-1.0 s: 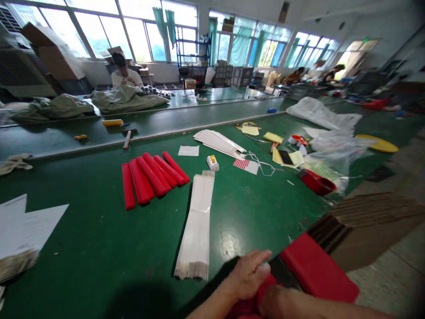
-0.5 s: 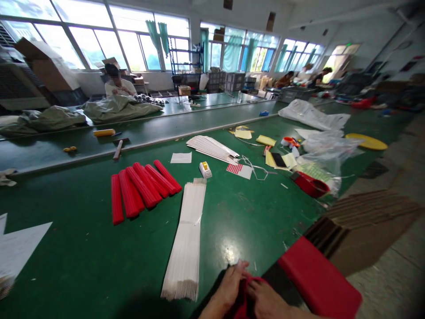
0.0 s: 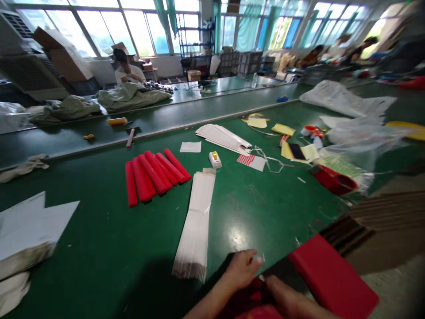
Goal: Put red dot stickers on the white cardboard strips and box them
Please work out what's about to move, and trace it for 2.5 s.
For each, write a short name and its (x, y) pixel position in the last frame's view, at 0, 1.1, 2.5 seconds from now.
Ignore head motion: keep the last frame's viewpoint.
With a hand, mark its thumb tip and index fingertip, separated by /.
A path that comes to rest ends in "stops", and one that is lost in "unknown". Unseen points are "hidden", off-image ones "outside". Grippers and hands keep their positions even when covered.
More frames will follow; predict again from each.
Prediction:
white and black utility knife: (262, 278) (238, 230) (220, 247)
right hand: (260, 301)/(256, 300) (240, 232)/(241, 234) (219, 246)/(219, 250)

